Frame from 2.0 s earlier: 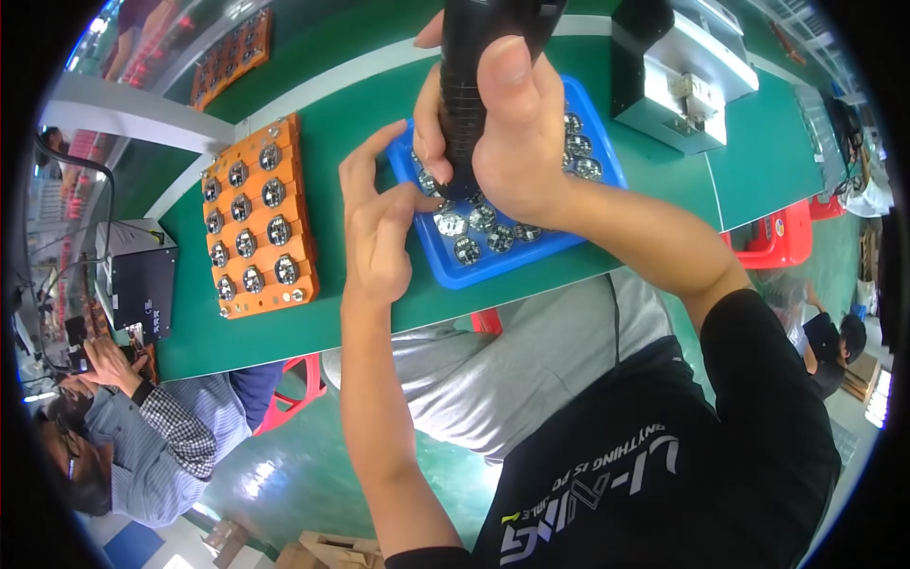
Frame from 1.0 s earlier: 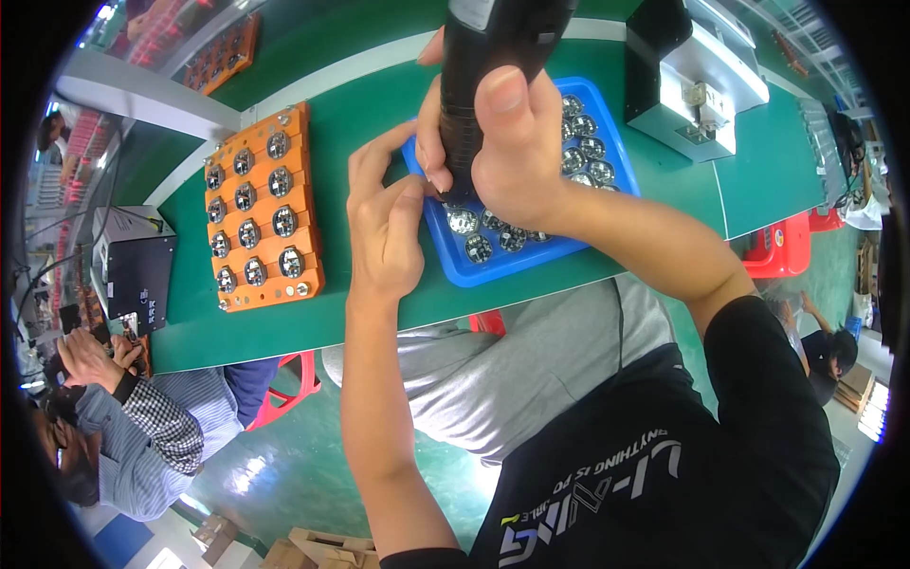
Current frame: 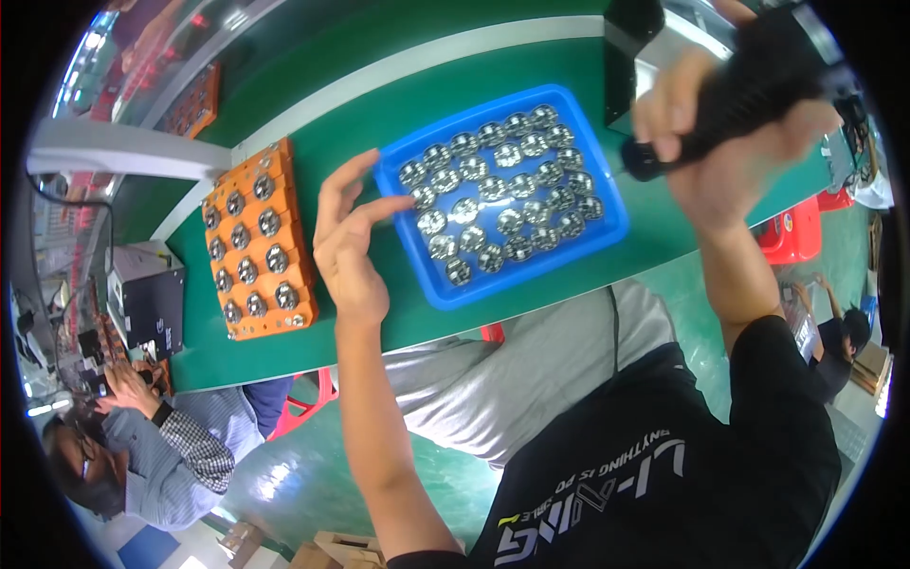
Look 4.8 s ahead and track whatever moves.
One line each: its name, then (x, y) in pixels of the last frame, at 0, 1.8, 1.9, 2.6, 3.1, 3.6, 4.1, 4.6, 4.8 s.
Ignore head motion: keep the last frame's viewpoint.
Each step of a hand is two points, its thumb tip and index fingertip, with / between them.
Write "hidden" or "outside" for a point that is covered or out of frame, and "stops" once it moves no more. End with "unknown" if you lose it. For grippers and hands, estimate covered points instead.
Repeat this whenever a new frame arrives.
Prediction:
black electric screwdriver: (742, 92) (650, 65) (644, 64) (580, 60) (794, 90) (753, 69) (692, 71) (664, 64) (670, 62)
left hand: (363, 219)/(406, 199) (521, 190)/(543, 156) (522, 190)/(545, 156) (529, 185)/(540, 157) (522, 186)/(537, 155) stops
right hand: (842, 133)/(686, 1) (726, 40)/outside (717, 34)/outside (561, 13)/(568, 6) unknown

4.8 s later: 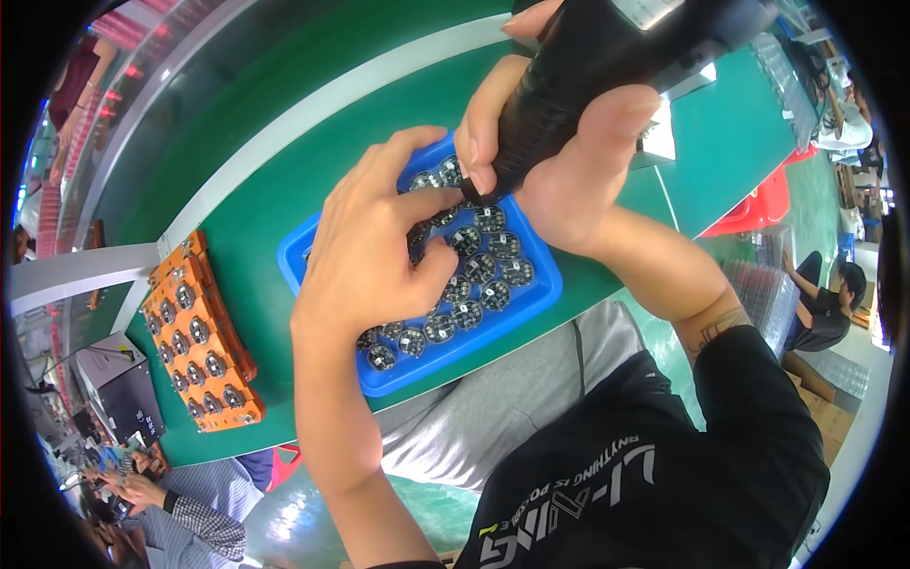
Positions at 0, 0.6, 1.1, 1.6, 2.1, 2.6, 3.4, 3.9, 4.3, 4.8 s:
black electric screwdriver: (583, 64) (495, 28) (751, 47) (628, 35) (510, 46) (509, 42) (448, 21) (775, 45) (719, 37) (494, 44)
left hand: (431, 244)/(446, 201) (437, 236)/(442, 205) (371, 226)/(394, 169) (396, 255)/(417, 212) (406, 261)/(422, 216) (410, 260)/(422, 217) (426, 261)/(420, 231) (409, 256)/(418, 216) (398, 257)/(416, 210) (398, 261)/(417, 217)
right hand: (571, 88)/(508, 31) (438, 77)/(421, 27) unknown

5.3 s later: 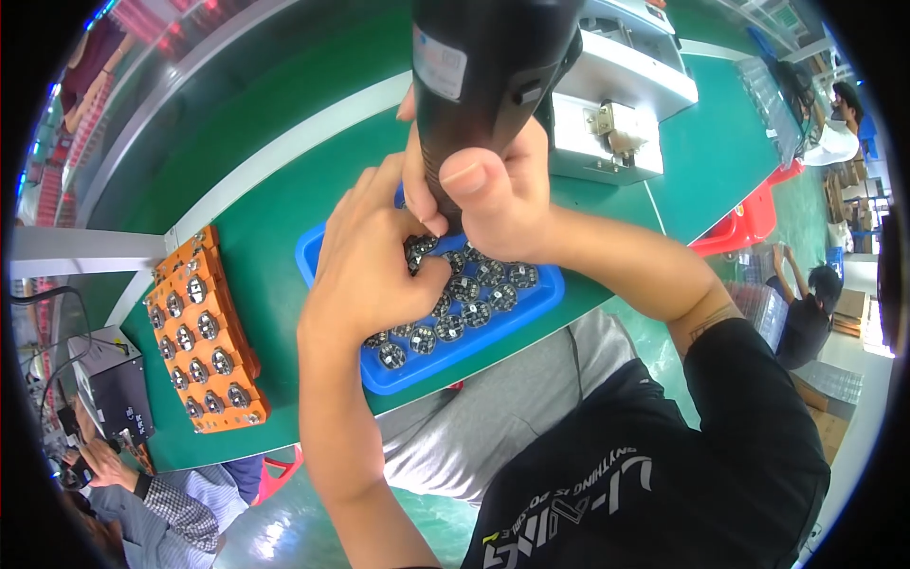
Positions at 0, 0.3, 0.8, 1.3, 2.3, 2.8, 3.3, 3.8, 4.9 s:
black electric screwdriver: (481, 78) (595, 56) (741, 78) (718, 71) (436, 90) (600, 74) (724, 67) (557, 91) (415, 93)
left hand: (426, 265)/(431, 235) (420, 265)/(434, 224) (378, 232)/(385, 205) (386, 248)/(398, 217) (402, 273)/(411, 245) (401, 275)/(409, 244) (397, 275)/(417, 236) (395, 272)/(410, 234) (396, 272)/(402, 242)
right hand: (480, 159)/(395, 92) (686, 59)/(509, 6) (810, 128)/(785, 67) (785, 91)/(756, 56) (378, 137)/(385, 104) (744, 63)/(530, 10) (813, 131)/(765, 58) (661, 74)/(504, 25) (419, 154)/(355, 80)

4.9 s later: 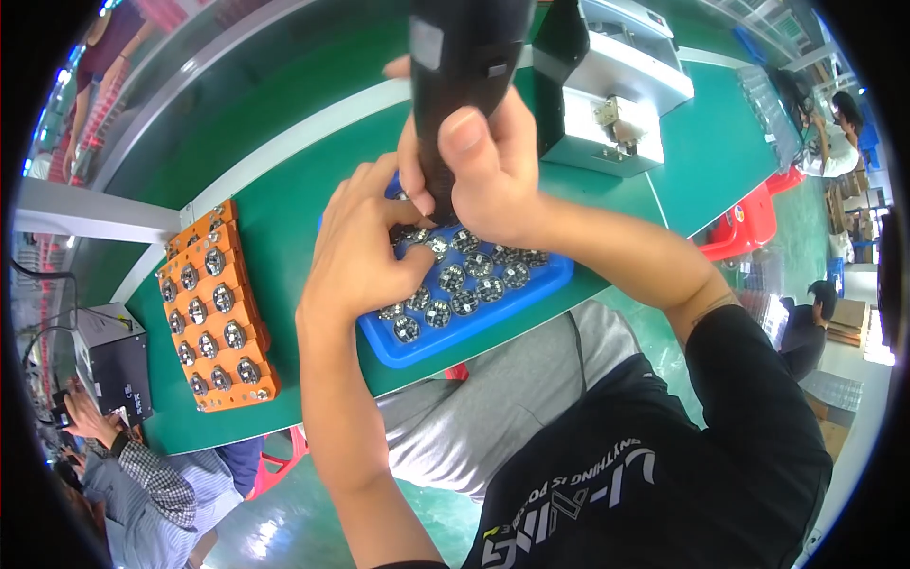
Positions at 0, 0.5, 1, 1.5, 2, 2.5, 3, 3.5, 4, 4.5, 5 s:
black electric screwdriver: (458, 71) (722, 68) (624, 78) (466, 93) (467, 109) (438, 97) (405, 92) (725, 74) (691, 67) (728, 74) (692, 72)
left hand: (414, 252)/(420, 225) (390, 232)/(410, 200) (377, 245)/(398, 226) (406, 239)/(410, 219) (420, 232)/(421, 214) (418, 232)/(420, 217) (420, 233)/(419, 218) (416, 234)/(407, 235) (402, 219)/(405, 209) (404, 250)/(419, 219) (410, 233)/(410, 213)
right hand: (469, 112)/(397, 61) (794, 109)/(758, 50) (697, 82)/(604, 51) (597, 157)/(443, 32) (508, 54)/(433, 44) (425, 160)/(402, 93) (388, 125)/(356, 93) (809, 91)/(716, 5) (764, 55)/(699, 25) (808, 103)/(770, 36) (761, 52)/(699, 30)

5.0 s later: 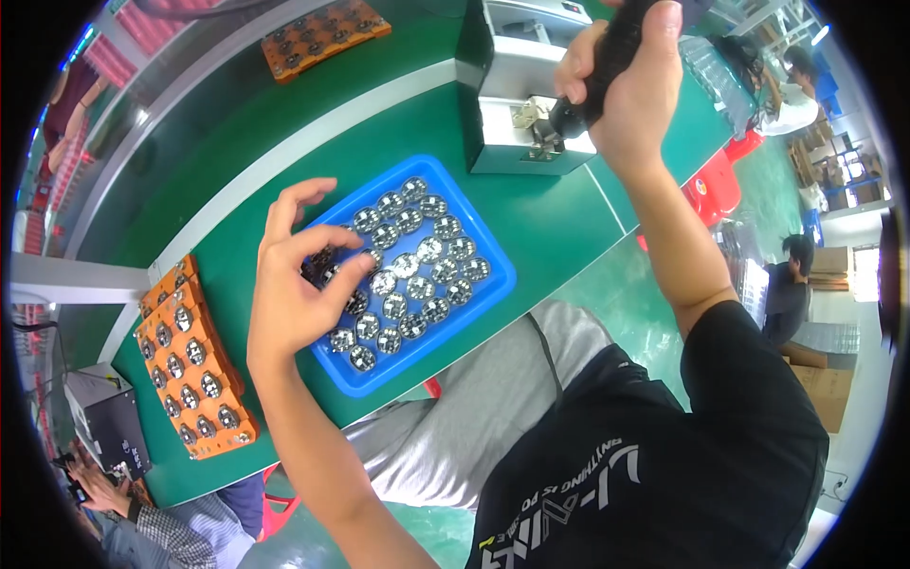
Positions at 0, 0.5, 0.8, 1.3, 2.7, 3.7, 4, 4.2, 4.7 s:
black electric screwdriver: (616, 54) (398, 129) (328, 170) (311, 151) (445, 98) (266, 171) (307, 160) (550, 51) (638, 45)
left hand: (358, 263)/(355, 243) (357, 250)/(334, 235) (356, 250)/(335, 238) (350, 250)/(338, 230) (319, 267)/(309, 226) (321, 266)/(306, 231) (329, 264)/(315, 223) (321, 268)/(307, 227) (322, 269)/(309, 226)
right hand: (687, 18)/(617, 9) (496, 76)/(375, 64) (356, 146)/(303, 116) (283, 192)/(284, 166) (557, 15)/(399, 39) (253, 206)/(263, 211) (383, 168)/(269, 88) (728, 36)/outside (725, 60)/(662, 17)

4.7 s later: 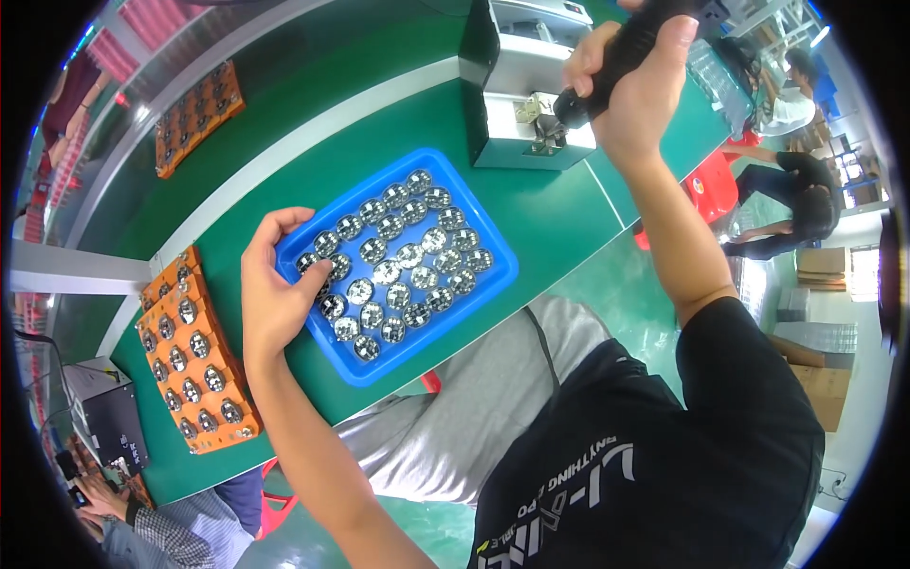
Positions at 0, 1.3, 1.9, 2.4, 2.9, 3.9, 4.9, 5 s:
black electric screwdriver: (633, 46) (273, 173) (611, 30) (626, 37) (474, 86) (284, 189) (293, 212) (292, 211)
left hand: (324, 265)/(311, 221) (330, 262)/(318, 225) (334, 258)/(315, 219) (311, 241)/(303, 212) (329, 283)/(313, 225) (311, 273)/(305, 232) (316, 278)/(317, 243) (318, 277)/(317, 247)
right hand: (717, 58)/(656, 18) (246, 221)/(241, 189) (723, 27)/outside (697, 26)/outside (584, 12)/(412, 39) (267, 119)/(262, 137) (255, 149)/(255, 150) (263, 153)/(257, 161)

